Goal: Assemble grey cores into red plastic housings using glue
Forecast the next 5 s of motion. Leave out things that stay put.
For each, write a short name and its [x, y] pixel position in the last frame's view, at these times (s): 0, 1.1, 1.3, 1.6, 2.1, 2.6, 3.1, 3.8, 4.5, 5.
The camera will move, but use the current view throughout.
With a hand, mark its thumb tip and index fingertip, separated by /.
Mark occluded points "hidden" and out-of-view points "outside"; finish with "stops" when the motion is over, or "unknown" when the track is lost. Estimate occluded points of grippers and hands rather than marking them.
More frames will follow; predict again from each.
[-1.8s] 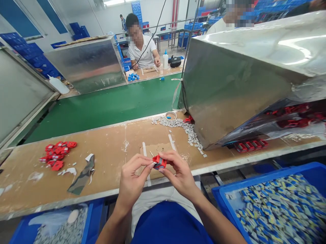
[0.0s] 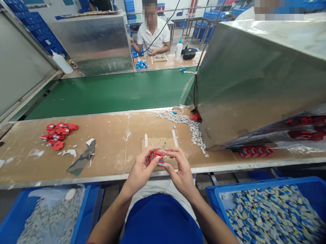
red plastic housing with grey band: [156, 158] [155, 160] [157, 153] [157, 153] [158, 154] [154, 154] [153, 154] [151, 155] stops
left hand: [159, 157]/[160, 150] [159, 164]/[163, 148] [162, 159]/[155, 143] [161, 160]/[159, 149] [162, 162]/[159, 149] [157, 159]/[155, 149] [156, 159]/[154, 148] [155, 160]/[153, 150] [154, 159]/[152, 148] [153, 160]/[151, 148]
right hand: [162, 163]/[162, 155] [162, 164]/[162, 164] [164, 157]/[164, 158] [165, 157]/[166, 160] [165, 157]/[165, 160] [163, 156]/[159, 159] [161, 154]/[160, 158] [162, 157]/[158, 156] [160, 155]/[159, 161] [157, 156]/[155, 157]

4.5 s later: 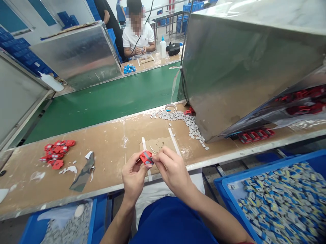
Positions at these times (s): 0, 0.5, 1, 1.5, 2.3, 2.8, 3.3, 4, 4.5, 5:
red plastic housing with grey band: [146, 158] [146, 160] [145, 163] [136, 160] [145, 120] [144, 110] [147, 110] [148, 115] [148, 112] [149, 115]
left hand: [152, 162]/[146, 152] [151, 164]/[146, 153] [148, 167]/[147, 156] [140, 164]/[138, 153] [150, 125]/[147, 110] [143, 115]/[139, 105] [143, 114]/[144, 112] [144, 119]/[144, 119] [144, 117]/[146, 114] [144, 121]/[146, 117]
right hand: [156, 158]/[156, 164] [153, 159]/[151, 160] [151, 164]/[153, 168] [143, 165]/[144, 165] [151, 121]/[152, 125] [148, 117]/[148, 103] [149, 113]/[143, 103] [149, 117]/[144, 108] [148, 116]/[144, 104] [150, 118]/[144, 107]

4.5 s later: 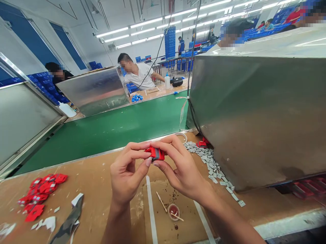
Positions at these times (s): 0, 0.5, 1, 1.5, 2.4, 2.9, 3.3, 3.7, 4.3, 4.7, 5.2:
red plastic housing with grey band: [155, 154] [157, 160] [158, 156] [156, 151] [152, 154] [150, 153] [149, 158] [151, 156] [148, 158] [150, 152] [150, 152]
left hand: [149, 159]/[152, 156] [149, 165]/[153, 163] [152, 161]/[154, 158] [152, 162]/[149, 147] [151, 162]/[155, 146] [151, 162]/[152, 144] stops
right hand: [155, 159]/[150, 144] [157, 164]/[150, 150] [157, 160]/[151, 149] [157, 158]/[155, 146] [158, 157]/[159, 159] [157, 157]/[157, 156] [158, 162]/[157, 160] [157, 162]/[156, 158] [156, 162]/[157, 162] [159, 157]/[155, 157] [158, 156]/[159, 161]

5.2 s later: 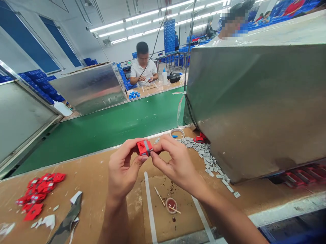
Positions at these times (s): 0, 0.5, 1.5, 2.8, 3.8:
red plastic housing with grey band: [145, 148] [144, 145] [145, 145] [147, 145] [148, 142]
left hand: [144, 155]/[145, 141] [136, 155]/[136, 138] [144, 152]/[144, 140] [147, 151]/[149, 137] [147, 148]/[150, 137]
right hand: [153, 152]/[154, 157] [149, 156]/[146, 137] [149, 148]/[142, 134] [148, 148]/[146, 140] [150, 145]/[146, 136]

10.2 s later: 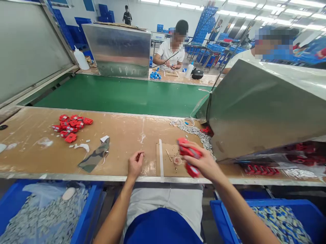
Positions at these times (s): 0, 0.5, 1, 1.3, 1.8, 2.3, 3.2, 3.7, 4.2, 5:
red plastic housing with white labels: hidden hidden [160, 148] [192, 187] [183, 188] [178, 180] [170, 167] [174, 171] [178, 171] [178, 171]
thin wooden glue stick: [179, 161] [179, 161] [179, 161] [179, 161] [179, 161] [179, 161] [183, 158] [189, 164] [185, 167] [185, 168]
left hand: [143, 154]/[144, 153] [129, 162]/[130, 160] [83, 189]/[78, 188] unknown

